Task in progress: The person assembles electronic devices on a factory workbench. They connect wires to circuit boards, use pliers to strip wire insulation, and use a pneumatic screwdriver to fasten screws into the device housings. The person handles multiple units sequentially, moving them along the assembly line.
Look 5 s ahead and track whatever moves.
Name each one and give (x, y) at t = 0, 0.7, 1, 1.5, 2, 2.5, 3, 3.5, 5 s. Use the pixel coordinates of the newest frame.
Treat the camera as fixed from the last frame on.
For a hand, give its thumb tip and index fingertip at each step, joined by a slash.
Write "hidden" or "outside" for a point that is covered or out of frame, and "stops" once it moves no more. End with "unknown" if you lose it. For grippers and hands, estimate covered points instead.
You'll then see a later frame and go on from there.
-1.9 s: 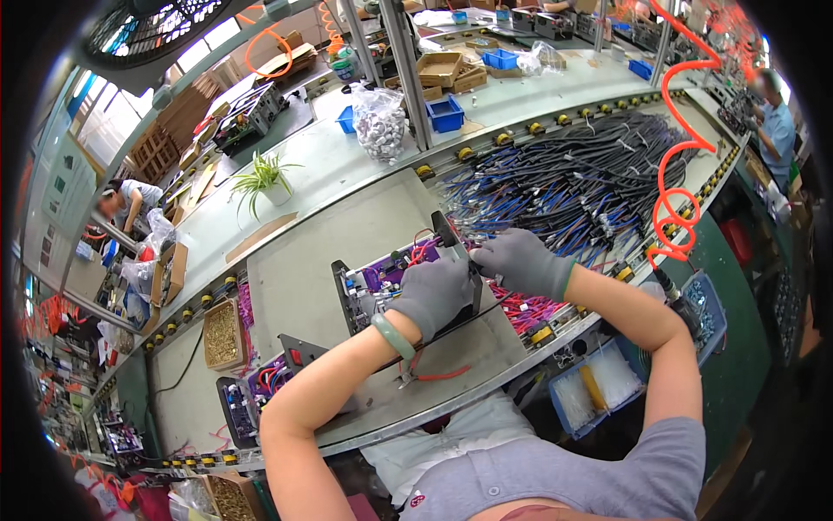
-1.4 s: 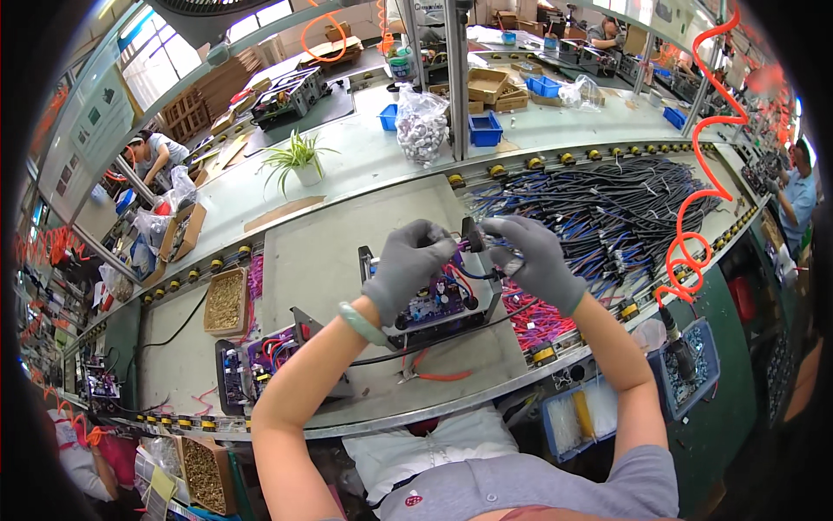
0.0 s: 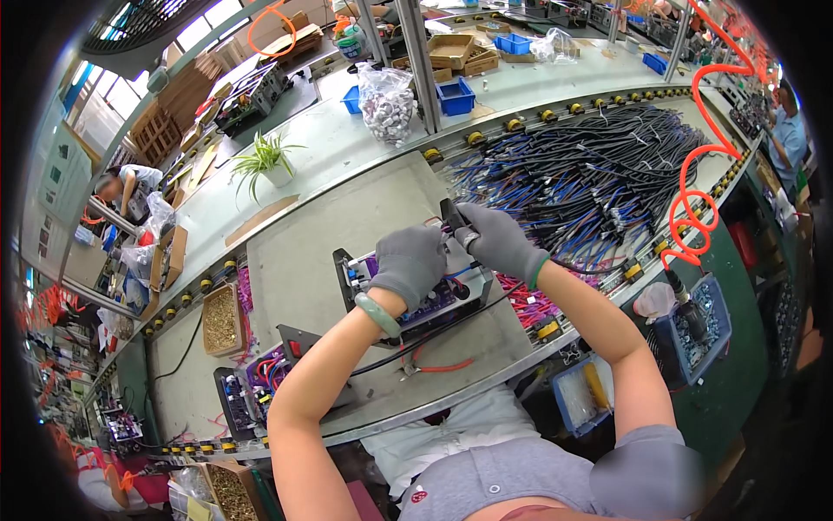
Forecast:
black device chassis with purple circuit board: (267, 384) (267, 384) (267, 384) (267, 384) (267, 384) (267, 384) (267, 384) (285, 380) (314, 364)
left hand: (439, 245)/(430, 246) (448, 236)/(438, 238) (452, 228)/(445, 230) (436, 244)/(427, 245) (433, 246)/(431, 240) (438, 243)/(434, 238) (252, 305)/(251, 275) (279, 405)/(266, 392) (251, 496)/(229, 489)
right hand: (460, 230)/(461, 221) (465, 223)/(461, 210) (458, 225)/(461, 217) (462, 241)/(457, 219) (460, 241)/(457, 220) (463, 234)/(458, 215) (470, 223)/(465, 205) (437, 293)/(409, 278) (492, 211)/(481, 198)

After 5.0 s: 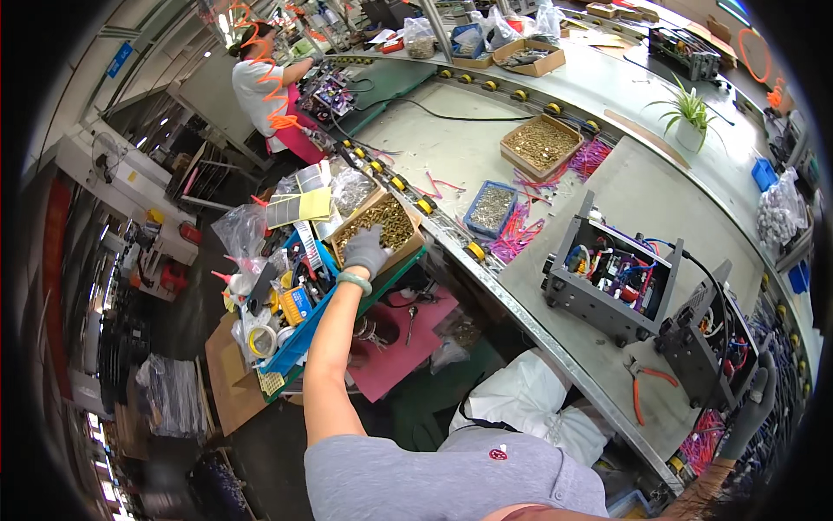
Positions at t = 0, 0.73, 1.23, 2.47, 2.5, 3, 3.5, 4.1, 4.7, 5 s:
pneumatic screwdriver with orange coiled hose: hidden hidden hidden (706, 488) (707, 486) (699, 468) (741, 455) (732, 444) (734, 389) (731, 308)
small brass screw: hidden hidden hidden hidden hidden hidden (678, 366) (662, 372) (651, 339) hidden
left hand: (385, 250)/(376, 225) (456, 193)/(444, 186) (489, 145)/(489, 146) (686, 360)/(670, 381) (686, 359)/(669, 380) (676, 349)/(667, 368) (607, 340)/(605, 361) (589, 256)/(582, 235) (590, 258)/(595, 245) (594, 263)/(592, 254)

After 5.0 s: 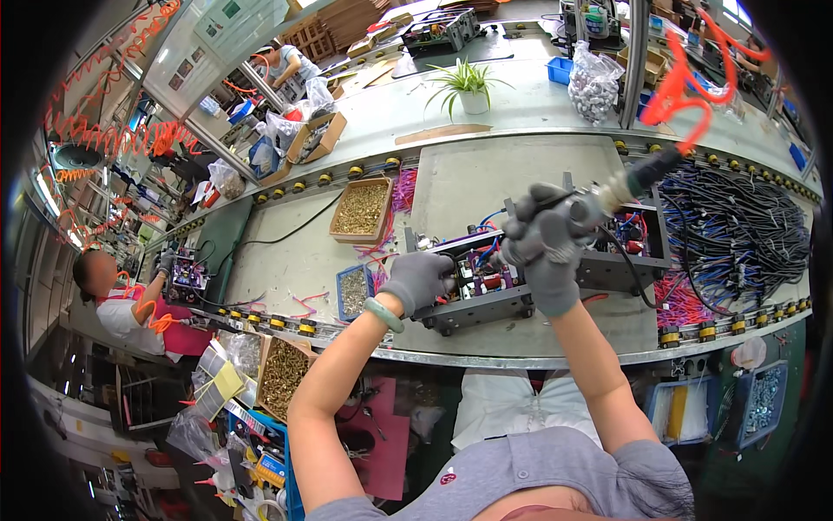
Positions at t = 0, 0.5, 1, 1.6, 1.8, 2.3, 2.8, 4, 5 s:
pneumatic screwdriver with orange coiled hose: (579, 215) (489, 199) (423, 181) (417, 202) (428, 203) (575, 280) (617, 302) (645, 296) (568, 243)
small brass screw: hidden hidden hidden hidden hidden hidden (497, 332) (515, 320) hidden
left hand: (450, 281)/(445, 274) (448, 282)/(446, 274) (446, 276)/(440, 266) (449, 277)/(441, 271) (444, 265)/(437, 258) (451, 353)/(464, 361) (477, 336)/(496, 338) (446, 300)/(439, 296) (446, 305)/(440, 303)
right hand: (546, 216)/(536, 188) (447, 217)/(453, 200) (403, 208)/(412, 200) (401, 228)/(409, 215) (412, 240)/(414, 222) (517, 315)/(502, 268) (586, 316)/(575, 278) (648, 301)/(618, 259) (532, 255)/(519, 228)

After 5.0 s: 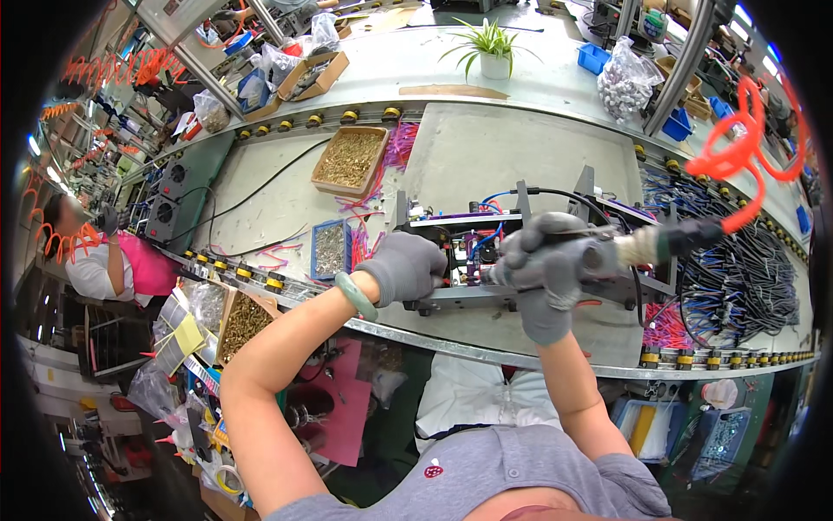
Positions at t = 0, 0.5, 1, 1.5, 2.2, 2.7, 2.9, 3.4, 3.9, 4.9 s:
pneumatic screwdriver with orange coiled hose: (599, 257) (539, 234) (437, 228) (605, 197) (653, 279) (655, 276) (654, 282) (672, 302) (667, 302) (716, 376)
left hand: (434, 282)/(428, 278) (437, 280)/(433, 278) (442, 276)/(450, 266) (438, 237)/(422, 219) (471, 220)/(446, 208) (469, 236)/(455, 218) (469, 233)/(457, 212) (476, 225)/(457, 210) (466, 217)/(462, 202) (581, 322)/(593, 329)
right hand: (560, 262)/(545, 222) (489, 247)/(493, 215) (403, 260)/(410, 229) (527, 223)/(518, 181) (605, 306)/(594, 246) (617, 299)/(606, 248) (614, 307)/(602, 251) (630, 323)/(623, 265) (625, 327)/(612, 269) (707, 380)/(706, 324)

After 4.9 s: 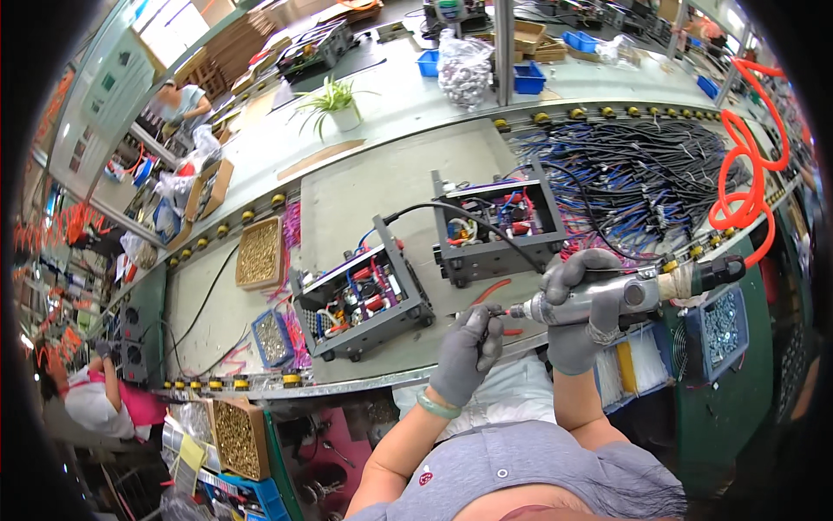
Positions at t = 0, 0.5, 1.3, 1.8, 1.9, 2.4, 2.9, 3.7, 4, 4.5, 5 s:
pneumatic screwdriver with orange coiled hose: (625, 293) (652, 278) (691, 293) (686, 282) (676, 277) (666, 280) (658, 271) (648, 242) (577, 171) (539, 189) (461, 140)
black power cable: (488, 228) (488, 228) (502, 242) (519, 124) (537, 119) (530, 121) stops
small brass screw: hidden (516, 293) (567, 291) (570, 290) (563, 288) (554, 298) (548, 296) hidden hidden hidden hidden
left hand: (481, 309)/(498, 310) (492, 286)/(511, 296) (496, 246)/(493, 240) (468, 172)/(457, 172) (466, 194)/(445, 193) (460, 231)/(448, 219) (469, 233)/(459, 220) (468, 224)/(455, 219) (467, 222)/(457, 219) (468, 225)/(467, 219) (473, 220)/(463, 218)
right hand: (610, 304)/(589, 250) (654, 279)/(625, 236) (688, 313)/(664, 254) (690, 281)/(665, 247) (687, 277)/(660, 245) (667, 279)/(641, 243) (658, 272)/(633, 242) (639, 234)/(618, 209) (533, 165)/(540, 156) (499, 187)/(509, 169) (440, 165)/(447, 149)

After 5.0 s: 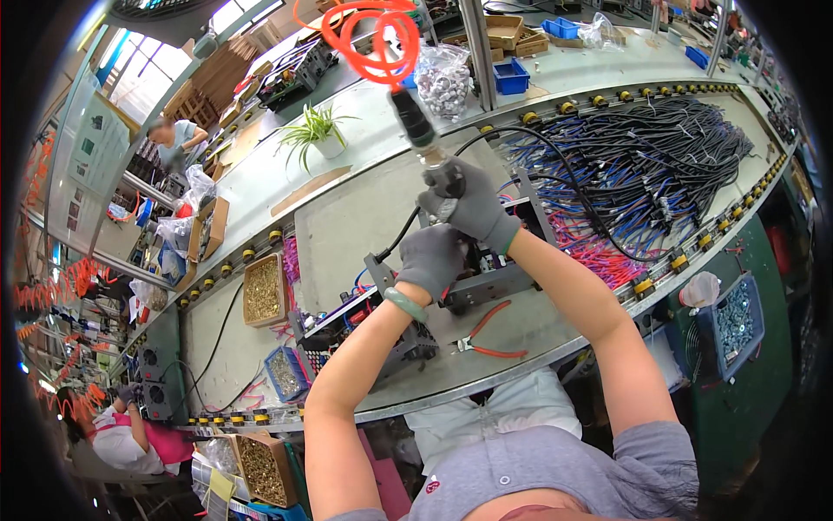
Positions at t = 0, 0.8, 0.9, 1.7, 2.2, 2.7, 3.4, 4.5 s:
black device chassis with purple circuit board: (488, 255) (479, 260) (479, 260) (479, 260) (479, 260) (491, 252) (489, 238) (480, 246)
pneumatic screwdriver with orange coiled hose: (437, 167) (617, 319) (615, 320) (606, 344) (634, 313) (650, 310) (623, 256) (506, 213)
small brass screw: hidden hidden hidden (482, 346) (481, 346) (500, 337) (492, 280) hidden
left hand: (465, 244)/(454, 242) (482, 335)/(497, 339) (477, 331)/(495, 333) (471, 330)/(486, 342) (454, 331)/(459, 336) (471, 251)/(462, 259) (458, 276)/(457, 276) (467, 270)/(461, 270)
right hand: (419, 198)/(424, 179) (588, 338)/(580, 281) (589, 340)/(576, 279) (571, 365)/(559, 307) (627, 317)/(602, 267) (634, 311)/(620, 264) (605, 260)/(588, 222) (462, 236)/(474, 213)

